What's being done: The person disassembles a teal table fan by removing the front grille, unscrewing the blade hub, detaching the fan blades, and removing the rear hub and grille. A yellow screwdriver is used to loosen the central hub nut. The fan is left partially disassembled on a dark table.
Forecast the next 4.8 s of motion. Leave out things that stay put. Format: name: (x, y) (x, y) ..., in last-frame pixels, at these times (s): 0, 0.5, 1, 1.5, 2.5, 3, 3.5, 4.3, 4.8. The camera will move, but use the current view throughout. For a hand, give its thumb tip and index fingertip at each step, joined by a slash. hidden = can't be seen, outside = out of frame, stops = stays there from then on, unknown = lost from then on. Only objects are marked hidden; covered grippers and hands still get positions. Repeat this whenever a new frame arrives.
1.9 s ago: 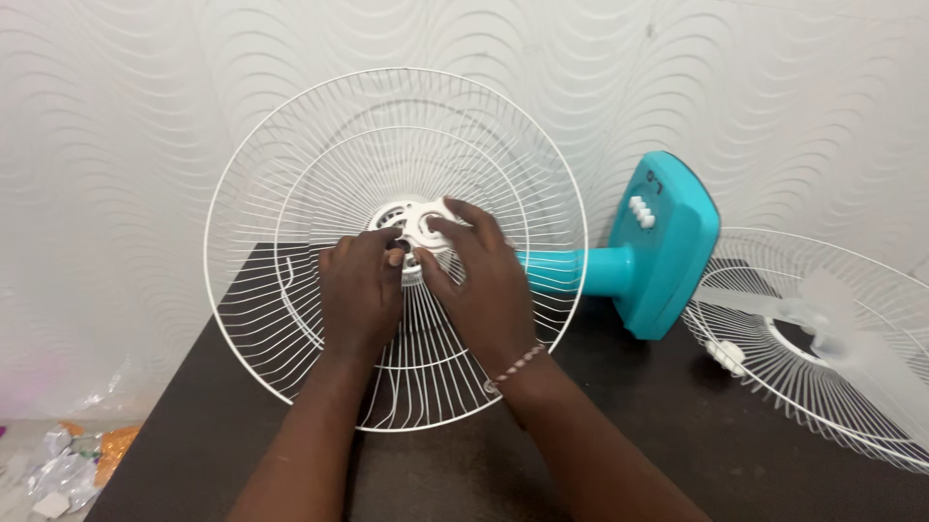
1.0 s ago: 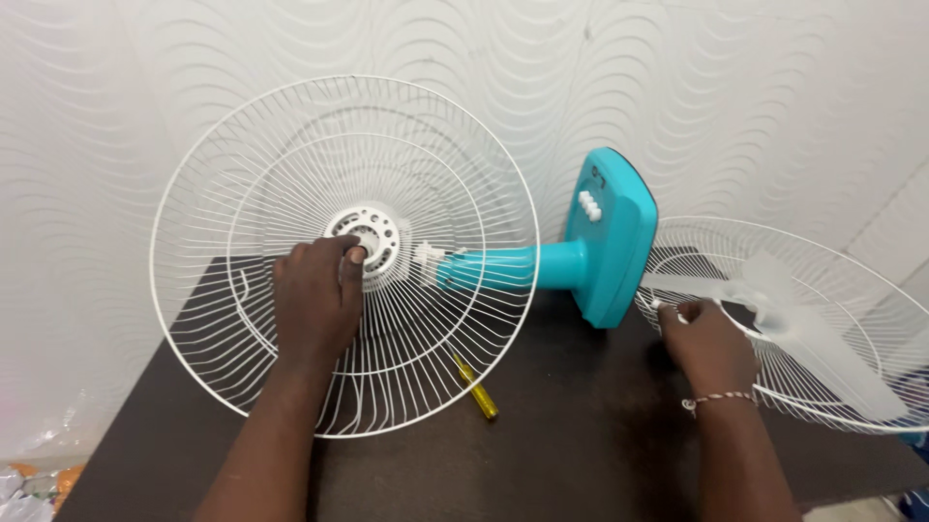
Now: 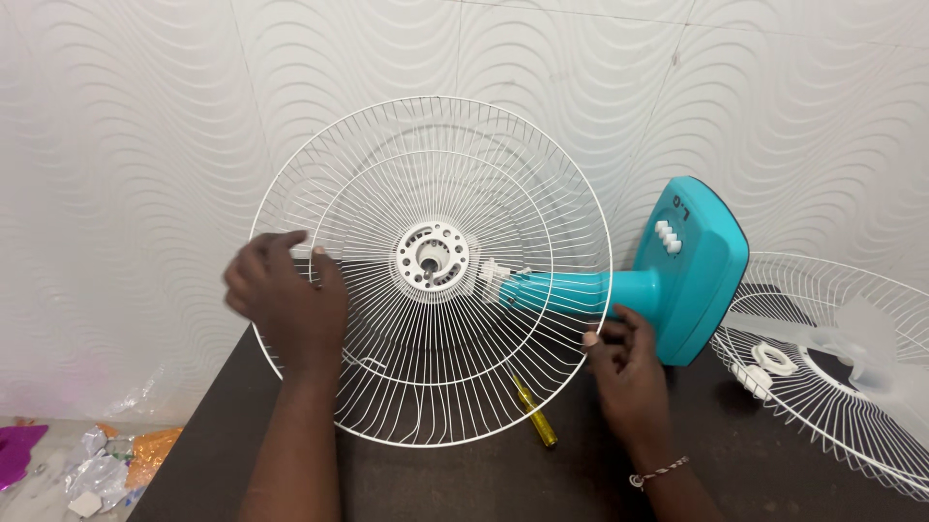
white wire rear fan grille: (433, 260) (425, 262) (434, 265) (437, 267) (442, 267) (452, 253) (508, 231) (823, 210) (861, 256)
left hand: (320, 257)/(300, 242) (223, 322)/(265, 310) (330, 315)/(360, 284) (325, 249)/(378, 242) (403, 247)/(420, 231) (407, 271)/(411, 248) (419, 282)/(409, 251) (424, 295)/(391, 259) (425, 303)/(392, 259)
right hand: (589, 337)/(610, 307) (569, 342)/(577, 314) (582, 339)/(582, 309) (590, 345)/(590, 314) (585, 344)/(587, 309) (599, 337)/(607, 301) (691, 345)/(698, 301) (911, 412)/outside (925, 414)/outside

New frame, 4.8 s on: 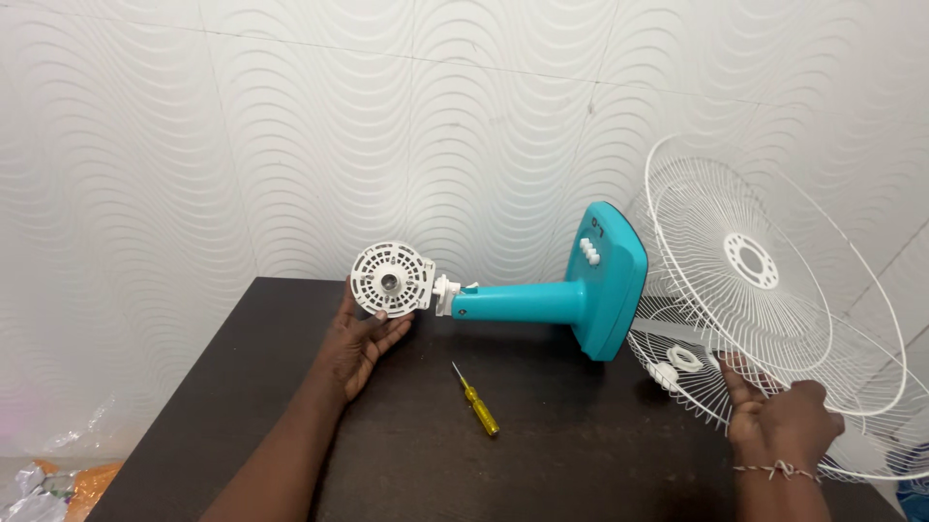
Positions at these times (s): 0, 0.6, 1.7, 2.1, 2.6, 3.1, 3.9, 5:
white wire rear fan grille: (752, 262) (748, 327) (720, 334) (675, 322) stops
yellow screwdriver: (476, 402) (476, 402) (476, 402) (476, 402) (476, 402) (476, 402) (477, 382) (428, 327)
left hand: (386, 313)/(357, 275) (390, 319)/(356, 274) (389, 316)/(357, 273) (393, 314)/(360, 274) (392, 308)/(358, 273) (393, 306)/(357, 272) (401, 322)/(347, 311) (400, 327)/(379, 258)
right hand: (802, 389)/(818, 399) (796, 401)/(805, 443) (759, 404)/(734, 408) (679, 392)/(695, 381) (559, 323)/(612, 287) (509, 344)/(538, 302) (479, 394)/(465, 375) (430, 349)/(420, 309)

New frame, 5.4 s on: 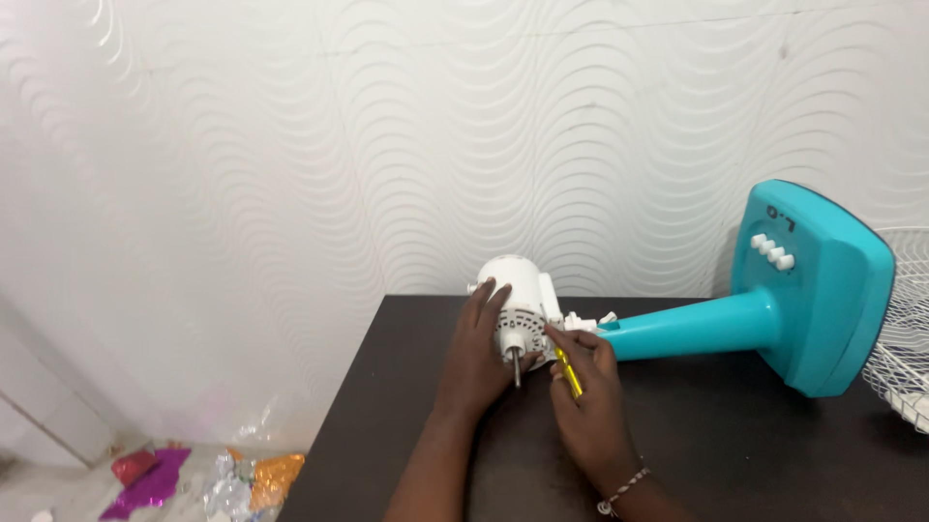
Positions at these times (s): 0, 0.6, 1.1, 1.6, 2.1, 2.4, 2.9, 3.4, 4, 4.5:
yellow screwdriver: (566, 368) (543, 365) (530, 362) (529, 359) (528, 355) (522, 351) hidden hidden (539, 370) (540, 370)
left hand: (536, 360)/(504, 288) (525, 353)/(500, 288) (529, 354)/(506, 283) (529, 358)/(510, 292) (524, 355)/(509, 291) (520, 349)/(508, 293) (515, 343)/(508, 296) (519, 348)/(504, 296) (534, 377)/(510, 296) (527, 367)/(507, 296)
right hand: (559, 375)/(547, 326) (543, 375)/(542, 346) (537, 377)/(523, 357) (533, 369)/(511, 352) (533, 366)/(513, 353) (519, 353)/(519, 359) (514, 359)/(522, 350) (517, 366)/(536, 333) (529, 379)/(532, 351) (527, 374)/(537, 350)

